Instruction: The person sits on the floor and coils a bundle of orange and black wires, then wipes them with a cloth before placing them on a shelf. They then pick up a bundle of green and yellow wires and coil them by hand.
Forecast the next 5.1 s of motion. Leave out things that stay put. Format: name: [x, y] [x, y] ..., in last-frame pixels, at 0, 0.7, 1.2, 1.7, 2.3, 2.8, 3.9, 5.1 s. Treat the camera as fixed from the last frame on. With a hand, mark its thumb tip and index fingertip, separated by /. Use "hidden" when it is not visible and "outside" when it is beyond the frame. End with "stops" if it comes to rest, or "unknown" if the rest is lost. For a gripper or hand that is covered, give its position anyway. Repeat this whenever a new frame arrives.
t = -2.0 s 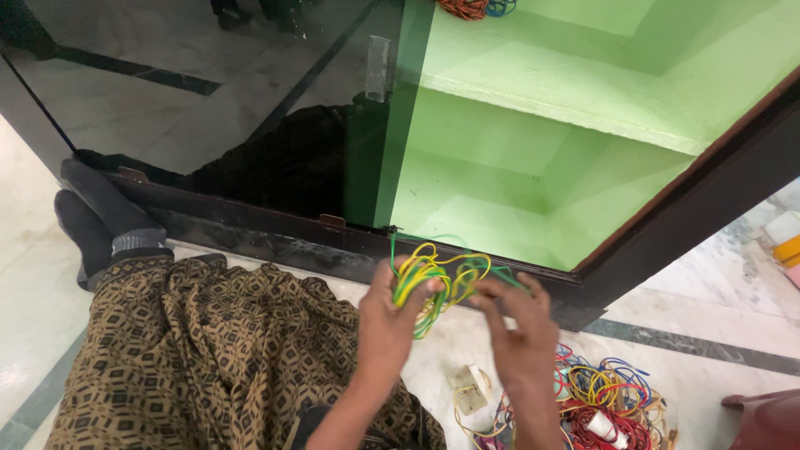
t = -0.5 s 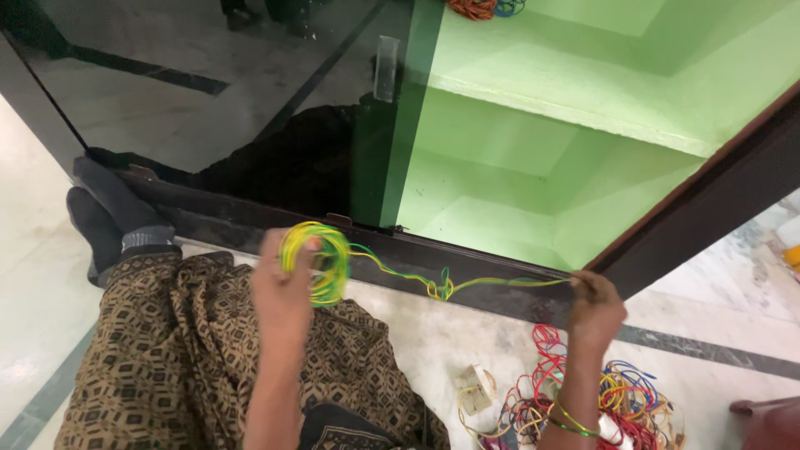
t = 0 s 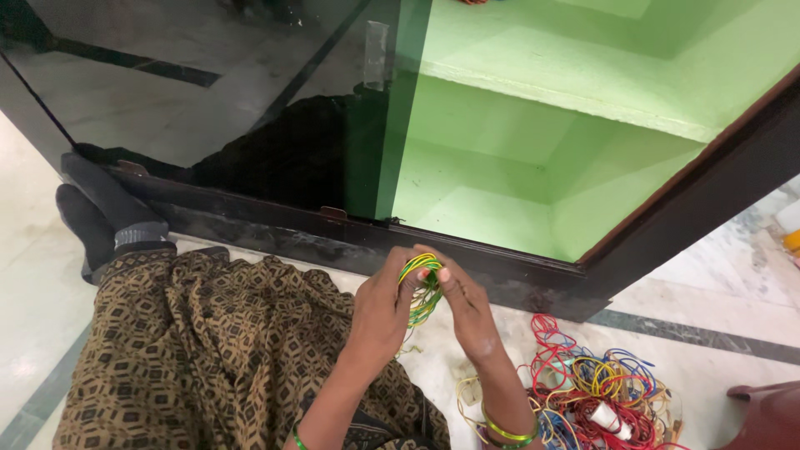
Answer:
green and yellow wire bundle: [421, 285] [421, 278] [427, 284] [433, 290] [434, 284] [434, 295] [438, 288] [375, 270]
left hand: [419, 269]/[416, 259] [422, 268]/[409, 255] [409, 273]/[408, 270] [448, 302]/[418, 278] [416, 274]/[421, 281] [472, 315]/[413, 241] [424, 273]/[415, 258] [355, 251]/[369, 256]
right hand: [444, 270]/[423, 253] [445, 276]/[433, 276] [437, 291]/[430, 268] [447, 290]/[450, 298] [432, 293]/[433, 273] [459, 300]/[457, 285] [451, 287]/[448, 287] [411, 318]/[394, 314]

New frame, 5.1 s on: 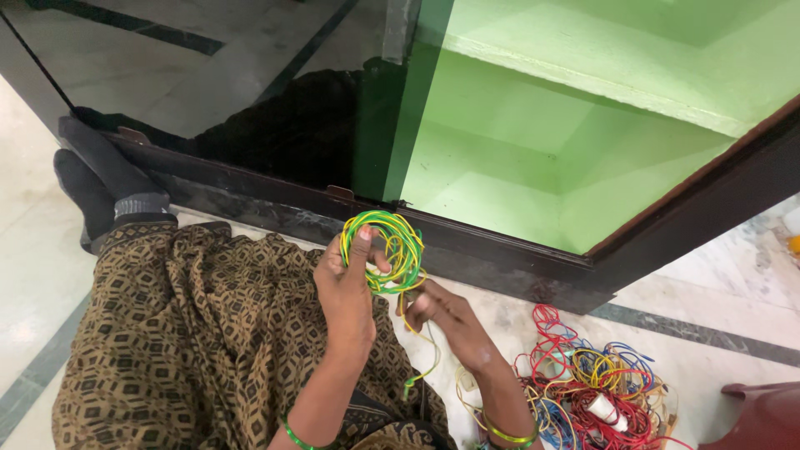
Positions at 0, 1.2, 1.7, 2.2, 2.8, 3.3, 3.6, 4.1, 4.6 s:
green and yellow wire bundle: [382, 251] [447, 312] [455, 320] [451, 297] [445, 287] [442, 278] [443, 282] [443, 275] [444, 284]
left hand: [364, 230]/[377, 236] [453, 280]/[446, 290] [459, 295]/[466, 286] [453, 272]/[451, 266] [439, 272]/[431, 256] [434, 258]/[421, 247] [435, 257]/[426, 247] [431, 257]/[425, 236] [418, 260]/[415, 240]
right hand: [417, 301]/[400, 296] [456, 275]/[454, 262] [439, 287]/[446, 259] [481, 262]/[445, 254] [456, 288]/[456, 257] [450, 289]/[469, 257] [449, 291]/[466, 260] [501, 270]/[489, 265] [483, 261]/[475, 257]

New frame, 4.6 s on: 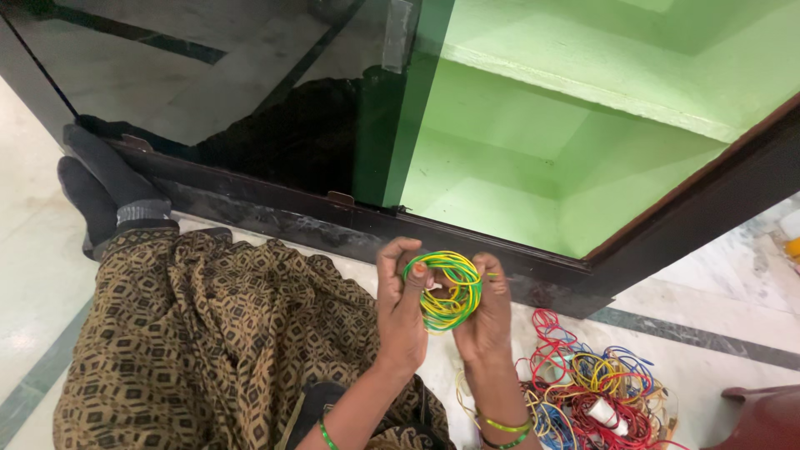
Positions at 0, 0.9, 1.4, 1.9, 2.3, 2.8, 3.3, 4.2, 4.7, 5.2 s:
green and yellow wire bundle: [444, 289] [432, 292] [419, 289] [401, 287] [419, 296] [449, 310] [473, 344] [446, 311] [452, 317] [465, 267]
pink and grey cloth: outside outside outside outside outside outside outside outside outside [478, 397]
small white electrical box: [472, 379] [472, 379] [472, 379] [472, 379] [472, 379] [472, 379] [472, 379] [490, 367] [509, 354] [509, 354]
left hand: [418, 265]/[415, 245] [406, 264]/[400, 245] [397, 272]/[383, 250] [387, 262]/[378, 238] [407, 277]/[406, 266] [448, 315]/[443, 273] [457, 326]/[475, 303] [443, 290]/[434, 288] [449, 296]/[443, 294] [448, 253]/[451, 241]
right hand: [482, 266]/[475, 262] [452, 295]/[444, 279] [479, 285]/[456, 272] [431, 284]/[426, 258] [420, 289]/[438, 252] [462, 305]/[460, 285] [482, 343]/[476, 326] [478, 396]/[470, 386] [489, 439]/[484, 430] [489, 409]/[492, 393]

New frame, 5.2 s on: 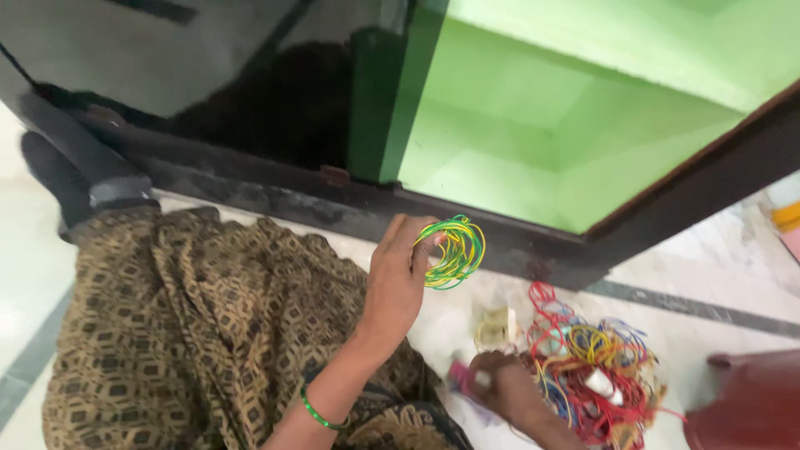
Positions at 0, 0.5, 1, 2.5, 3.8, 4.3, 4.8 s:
green and yellow wire bundle: [451, 251] [481, 204] [483, 190] [423, 251] [403, 269] [391, 255] [411, 265]
pink and grey cloth: [468, 380] [561, 125] [536, 174] [469, 263] [457, 282] [445, 278] [456, 262]
left hand: [434, 238]/[436, 225] [475, 176]/[493, 136] [451, 183]/[485, 131] [430, 268]/[422, 239] [387, 247]/[399, 261] [370, 252]/[393, 247] [422, 266]/[414, 247]
right hand: [473, 384]/[476, 368] [494, 183]/[502, 147] [505, 183]/[510, 148] [461, 253]/[469, 217] [482, 254]/[460, 217] [437, 273]/[431, 236] [454, 265]/[463, 232]

